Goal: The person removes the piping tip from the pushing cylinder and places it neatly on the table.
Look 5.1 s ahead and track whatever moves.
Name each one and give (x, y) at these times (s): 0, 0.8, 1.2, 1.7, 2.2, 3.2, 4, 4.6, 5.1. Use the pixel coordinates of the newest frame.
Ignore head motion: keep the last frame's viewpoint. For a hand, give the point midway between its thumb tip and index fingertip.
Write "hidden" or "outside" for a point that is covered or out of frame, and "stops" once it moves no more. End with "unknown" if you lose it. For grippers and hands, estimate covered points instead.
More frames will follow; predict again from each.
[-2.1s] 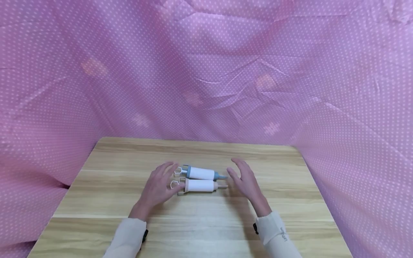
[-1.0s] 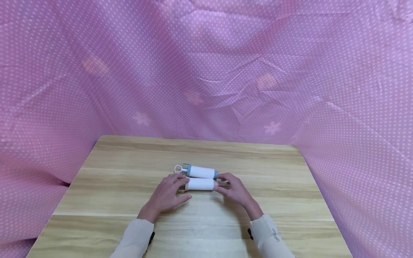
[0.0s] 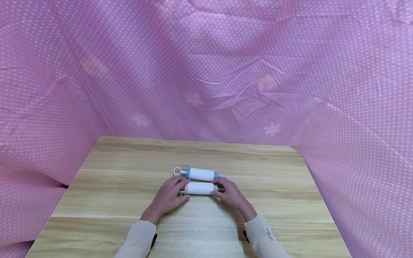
white piping cylinder with pink handle: (199, 188) (202, 189) (204, 184) (202, 179) (204, 176) (204, 169) stops
pink piping tip: (221, 189) (227, 186) (229, 182) (229, 177) (231, 173) (232, 169) (238, 170) stops
pink screw ring: (216, 188) (220, 187) (222, 182) (220, 177) (223, 174) (225, 168) stops
left hand: (188, 188) (190, 188) (190, 184) (189, 179) (188, 175) (188, 168) stops
right hand: (208, 188) (213, 187) (217, 181) (217, 175) (219, 172) (219, 168) (223, 166) stops

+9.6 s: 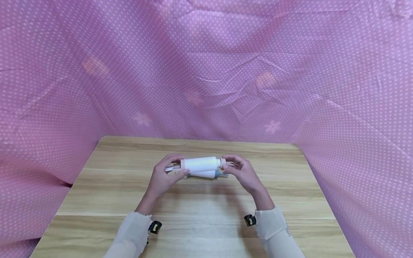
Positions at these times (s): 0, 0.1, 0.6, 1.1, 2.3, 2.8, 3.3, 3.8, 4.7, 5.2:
white piping cylinder with pink handle: (199, 165) (199, 165) (193, 168) (189, 176) (189, 182) (189, 183) (192, 187) stops
pink piping tip: (230, 163) (230, 163) (231, 163) (230, 165) (231, 167) (231, 167) (229, 165) (228, 162) (220, 163) (219, 164)
pink screw ring: (223, 163) (223, 163) (223, 163) (223, 165) (222, 167) (222, 166) (221, 165) (220, 162) (212, 163) (210, 165)
left hand: (183, 165) (183, 165) (178, 170) (175, 175) (175, 180) (174, 179) (174, 173) (185, 168) (199, 164) (202, 166)
right hand: (219, 163) (220, 163) (220, 163) (220, 163) (219, 166) (220, 165) (219, 164) (218, 162) (210, 164) (208, 165)

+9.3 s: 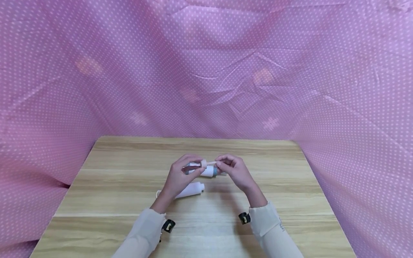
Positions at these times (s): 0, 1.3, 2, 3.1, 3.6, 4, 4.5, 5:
pink piping tip: (212, 163) (209, 164) (200, 165) (200, 166) (200, 167) (201, 163) (200, 162) (209, 167)
pink screw ring: (204, 163) (206, 164) (206, 164) (207, 164) (207, 165) (210, 163) (221, 161) (226, 166)
right hand: (213, 163) (210, 164) (207, 164) (207, 163) (205, 163) (208, 162) (218, 160) (223, 164)

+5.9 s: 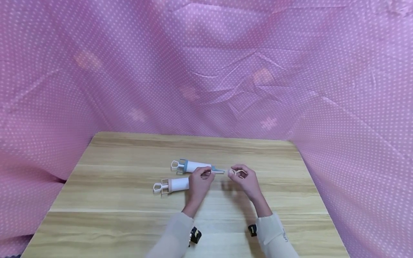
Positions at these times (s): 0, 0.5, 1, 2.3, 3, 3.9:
pink piping tip: (217, 172) (221, 177) (223, 182) stops
pink screw ring: (231, 173) (233, 176) (234, 179) (236, 182) (235, 182) hidden
left hand: (210, 170) (214, 176) (217, 179) (217, 180) (218, 174) (188, 156)
right hand: (228, 171) (229, 174) (229, 176) (230, 181) (229, 168) (214, 165)

